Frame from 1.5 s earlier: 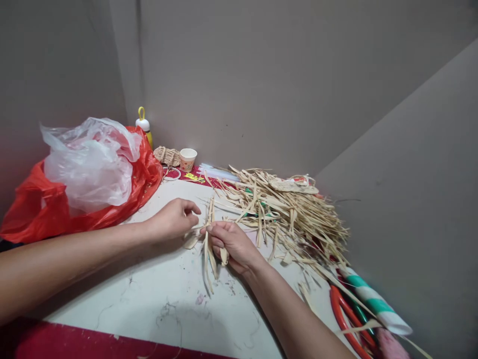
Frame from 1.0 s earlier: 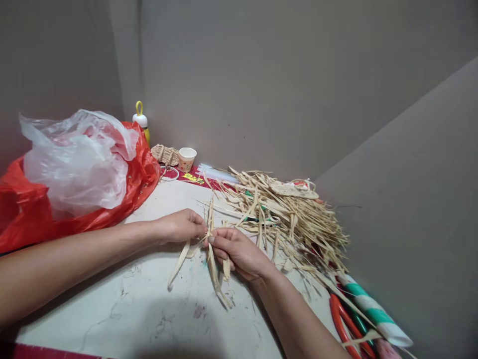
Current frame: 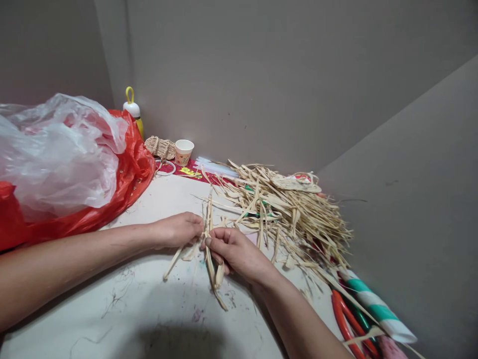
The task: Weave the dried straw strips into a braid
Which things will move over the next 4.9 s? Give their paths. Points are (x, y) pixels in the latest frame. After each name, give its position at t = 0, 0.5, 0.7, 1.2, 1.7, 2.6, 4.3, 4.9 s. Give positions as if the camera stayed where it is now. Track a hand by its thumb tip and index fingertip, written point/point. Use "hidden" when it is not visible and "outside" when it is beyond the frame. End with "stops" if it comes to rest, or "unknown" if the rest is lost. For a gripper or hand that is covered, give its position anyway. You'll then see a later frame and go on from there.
partly woven straw braid: (208, 241) (208, 242) (208, 241) (209, 240) (210, 229) (209, 236) (210, 240) (207, 244)
left hand: (205, 234)/(202, 241) (212, 234)/(201, 243) (213, 235)/(204, 244) (211, 235)/(204, 242) (218, 233)/(205, 240) (216, 236)/(207, 241) (200, 286)/(192, 286) (207, 242)/(202, 252)
right hand: (202, 240)/(210, 252) (202, 240)/(215, 253) (202, 241)/(216, 256) (212, 238)/(220, 252) (207, 248)/(205, 257) (209, 230)/(216, 247) (211, 232)/(211, 244) (204, 237)/(211, 250)

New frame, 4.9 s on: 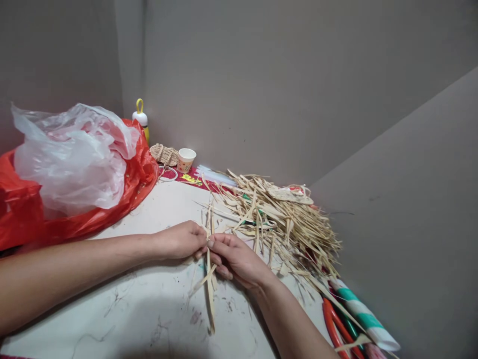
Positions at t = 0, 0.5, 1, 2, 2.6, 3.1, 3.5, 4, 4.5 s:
left hand: (208, 246)/(203, 255) (209, 241)/(201, 251) (207, 243)/(198, 249) (205, 242)/(196, 245) stops
right hand: (206, 240)/(212, 254) (205, 242)/(205, 254) (219, 257)/(224, 268) (266, 192)/(268, 196) (275, 201)/(279, 202) (276, 202)/(278, 210) (288, 210)/(290, 208) (265, 227)/(268, 234) (283, 219)/(284, 221)

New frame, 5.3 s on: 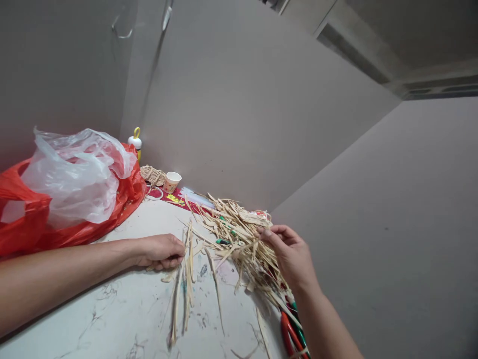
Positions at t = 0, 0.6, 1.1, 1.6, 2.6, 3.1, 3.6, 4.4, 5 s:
single dried straw strip: (258, 235) (266, 259) (282, 213) (289, 209) (177, 260) (226, 241) (253, 243) (226, 211) (241, 281)
right hand: (264, 231)/(268, 231) (262, 230)/(263, 221) (278, 208)/(285, 197) (294, 197)/(299, 194) (199, 204)/(194, 216) (245, 193)/(240, 205) (254, 237)/(254, 236) (226, 207)/(223, 213) (223, 241)/(226, 255)

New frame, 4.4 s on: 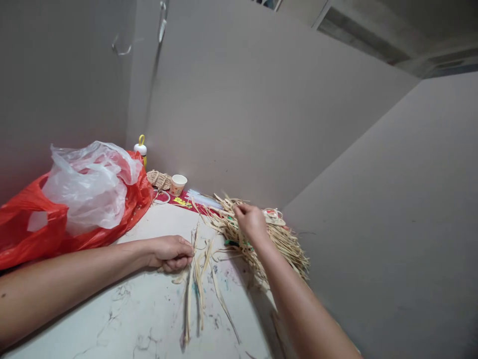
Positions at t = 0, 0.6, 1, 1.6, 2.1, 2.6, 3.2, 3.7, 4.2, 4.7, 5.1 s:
single dried straw strip: (233, 211) (251, 281) (224, 315) (199, 308) (215, 306) (217, 296) (226, 299) (230, 298) (221, 318) (223, 309) (213, 305)
left hand: (196, 259)/(187, 259) (200, 259)/(191, 262) (201, 256)/(196, 264) (197, 256)/(194, 263) (198, 255)/(195, 264) (199, 253)/(194, 261) (201, 252)/(195, 261) stops
right hand: (233, 207)/(231, 214) (231, 241)/(234, 255) (206, 264)/(214, 285) (194, 270)/(194, 293) (206, 271)/(212, 290) (214, 265)/(218, 276) (208, 263)/(203, 264) (213, 262)/(219, 284) (206, 270)/(214, 286) (206, 270)/(218, 283) (205, 267)/(203, 269)

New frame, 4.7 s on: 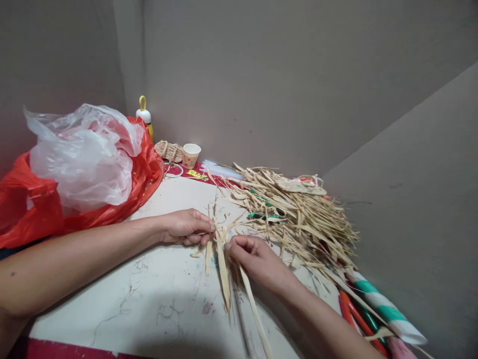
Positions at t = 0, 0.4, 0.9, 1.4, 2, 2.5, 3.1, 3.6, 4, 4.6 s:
single dried straw strip: (248, 289) (235, 283) (239, 253) (257, 279) (254, 277) (254, 282) (225, 294) (230, 293) (268, 288) (276, 290)
left hand: (222, 230)/(209, 239) (222, 230)/(211, 239) (222, 230)/(212, 242) (223, 231)/(215, 244) (221, 232)/(210, 242) (220, 233)/(210, 244) (213, 231)/(209, 246) (219, 237)/(210, 249) (221, 237)/(213, 246) (221, 237)/(213, 246)
right hand: (226, 247)/(241, 261) (224, 244)/(222, 245) (220, 239)/(227, 255) (220, 237)/(226, 251) (217, 237)/(230, 248) (220, 242)/(225, 248) (214, 244)/(214, 250) (218, 243)/(222, 249) (238, 236)/(237, 247) (248, 232)/(249, 237)

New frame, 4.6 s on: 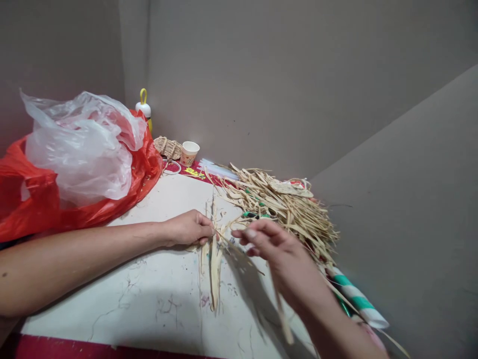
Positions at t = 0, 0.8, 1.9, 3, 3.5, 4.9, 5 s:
single dried straw strip: (273, 283) (240, 274) (243, 273) (224, 286) (215, 307) (244, 276) (244, 276)
right hand: (248, 230)/(249, 235) (219, 232)/(227, 237) (220, 231)/(227, 238) (214, 237)/(215, 244) (207, 254)/(205, 262) (213, 231)/(225, 245) (214, 232)/(225, 244)

